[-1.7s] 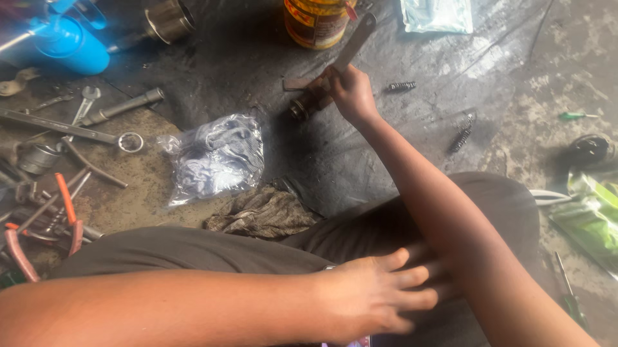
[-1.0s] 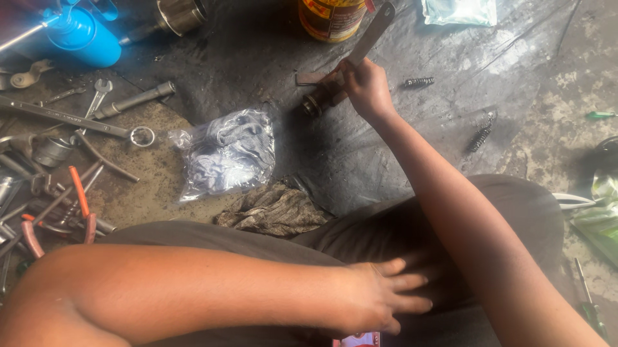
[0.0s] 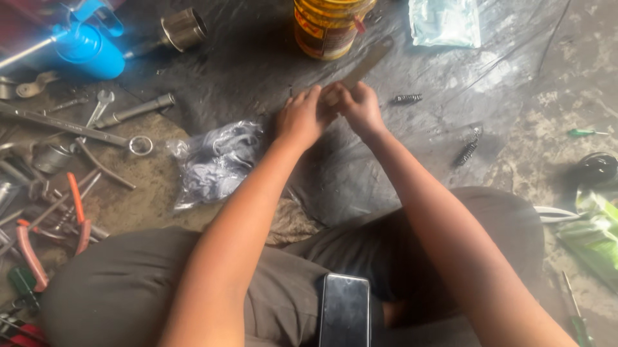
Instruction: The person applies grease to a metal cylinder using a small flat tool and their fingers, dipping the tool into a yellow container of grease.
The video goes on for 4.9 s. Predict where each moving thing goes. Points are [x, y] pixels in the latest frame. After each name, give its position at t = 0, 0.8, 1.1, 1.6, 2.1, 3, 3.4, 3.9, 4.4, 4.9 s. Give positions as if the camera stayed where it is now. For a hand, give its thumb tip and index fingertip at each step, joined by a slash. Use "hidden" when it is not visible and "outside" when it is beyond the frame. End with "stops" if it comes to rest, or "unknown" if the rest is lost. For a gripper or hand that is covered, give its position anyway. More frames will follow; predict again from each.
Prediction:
flat metal tool with a hole in its end: [360, 68] [389, 56] [382, 64] [378, 69] [364, 73] [363, 82] [375, 77] [364, 87] [381, 73] [368, 83]
right hand: [339, 88]/[335, 89] [364, 68]/[357, 76] [350, 80]/[353, 78] [351, 85]/[352, 86] [342, 96]/[342, 90] [346, 98]/[343, 97] [353, 93]/[350, 92] [345, 103]/[342, 100] [355, 83]/[354, 86] [347, 101]/[344, 98]

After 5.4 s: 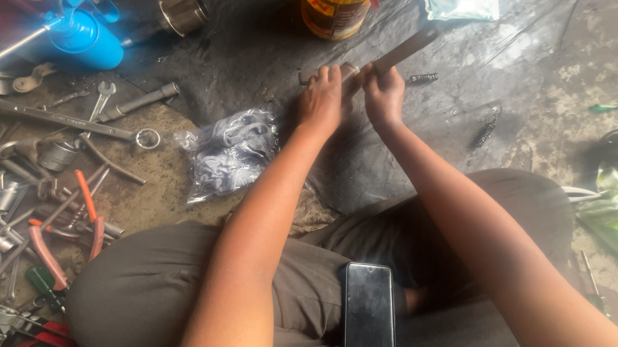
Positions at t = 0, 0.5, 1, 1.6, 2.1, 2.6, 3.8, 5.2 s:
flat metal tool with a hole in its end: [396, 55] [394, 54] [385, 62] [382, 62] [386, 58] [401, 50] [386, 59] [414, 33]
left hand: [337, 98]/[334, 65] [341, 105]/[335, 67] [345, 103]/[336, 69] stops
right hand: [370, 68]/[366, 72] [368, 67]/[368, 71] [358, 78]/[357, 82] [359, 81]/[356, 79] [360, 78]/[357, 78] [371, 64]/[368, 72] [364, 79]/[360, 80] [380, 55]/[378, 43]

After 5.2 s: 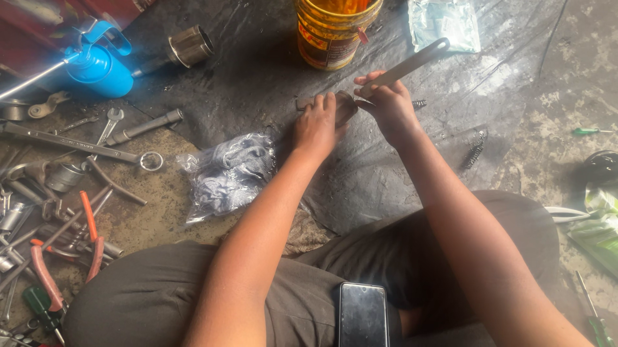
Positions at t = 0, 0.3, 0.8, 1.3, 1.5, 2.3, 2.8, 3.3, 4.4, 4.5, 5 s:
flat metal tool with a hole in its end: [404, 67] [404, 70] [385, 76] [385, 88] [385, 85] [382, 93] [386, 87] [393, 85] [379, 84] [379, 87] [377, 89]
right hand: [373, 87]/[371, 76] [377, 78]/[371, 77] [360, 96]/[360, 89] [365, 104]/[366, 98] [364, 101]/[364, 97] [363, 110]/[361, 102] [366, 108]/[363, 102] [367, 103]/[366, 99] [363, 99]/[362, 98] [361, 103]/[358, 100] [363, 106]/[359, 102]

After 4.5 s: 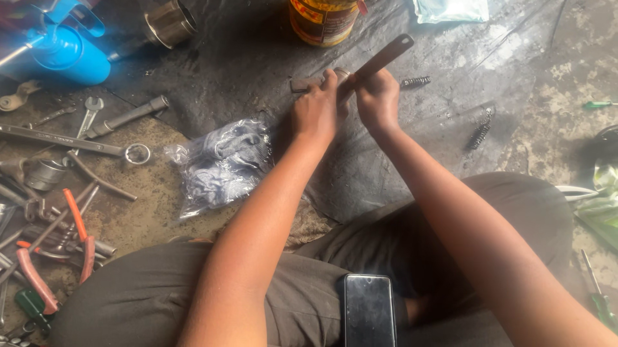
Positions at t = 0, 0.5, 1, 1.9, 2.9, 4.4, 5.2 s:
flat metal tool with a hole in its end: [376, 64] [374, 66] [388, 57] [374, 56] [413, 46] [382, 56] [386, 52]
right hand: [357, 81]/[353, 78] [359, 85]/[354, 81] [360, 76]/[354, 77] [359, 72]/[357, 69] [384, 58]/[385, 51] [365, 61]/[371, 59] [376, 56]/[376, 52]

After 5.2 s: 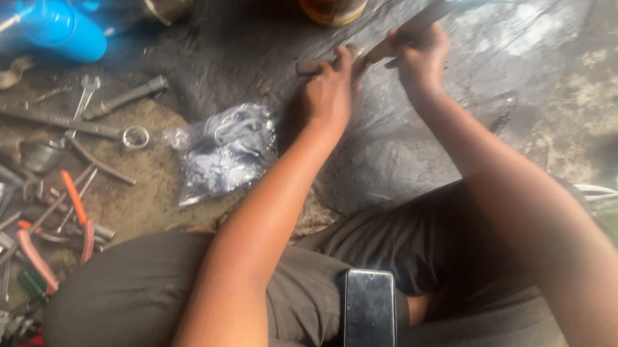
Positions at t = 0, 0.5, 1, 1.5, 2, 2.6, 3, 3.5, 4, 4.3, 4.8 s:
flat metal tool with a hole in its end: [402, 35] [403, 40] [417, 28] [408, 31] [402, 38] [400, 40] [402, 36] [402, 39] [415, 25] [420, 18] [426, 19]
right hand: [391, 39]/[392, 34] [384, 42]/[392, 41] [396, 29]/[405, 28] [389, 31]/[398, 30] [383, 41]/[390, 41] [383, 40]/[390, 40] [382, 40]/[387, 40] [385, 44]/[389, 42] [405, 37]/[406, 27] [406, 21]/[411, 19] [403, 37]/[404, 26]

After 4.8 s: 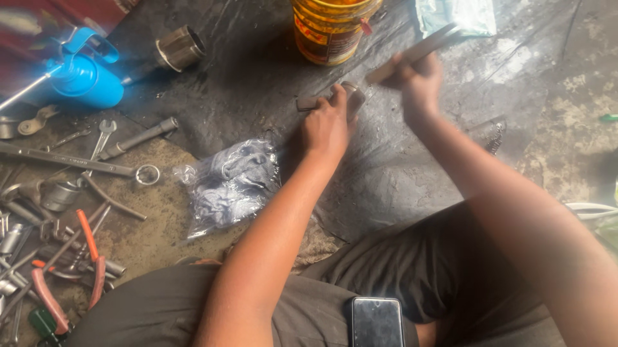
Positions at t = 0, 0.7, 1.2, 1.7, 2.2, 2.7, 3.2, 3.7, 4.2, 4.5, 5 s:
flat metal tool with a hole in its end: [411, 55] [378, 79] [390, 69] [380, 73] [381, 77] [392, 65] [375, 80] [380, 76] [372, 80] [374, 79] [385, 68]
right hand: [391, 71]/[391, 61] [371, 93]/[369, 81] [379, 82]/[378, 76] [373, 79]/[375, 72] [371, 77]/[374, 76] [374, 77]/[377, 74] [371, 90]/[370, 84] [369, 88]/[368, 84] [369, 88]/[368, 81] stops

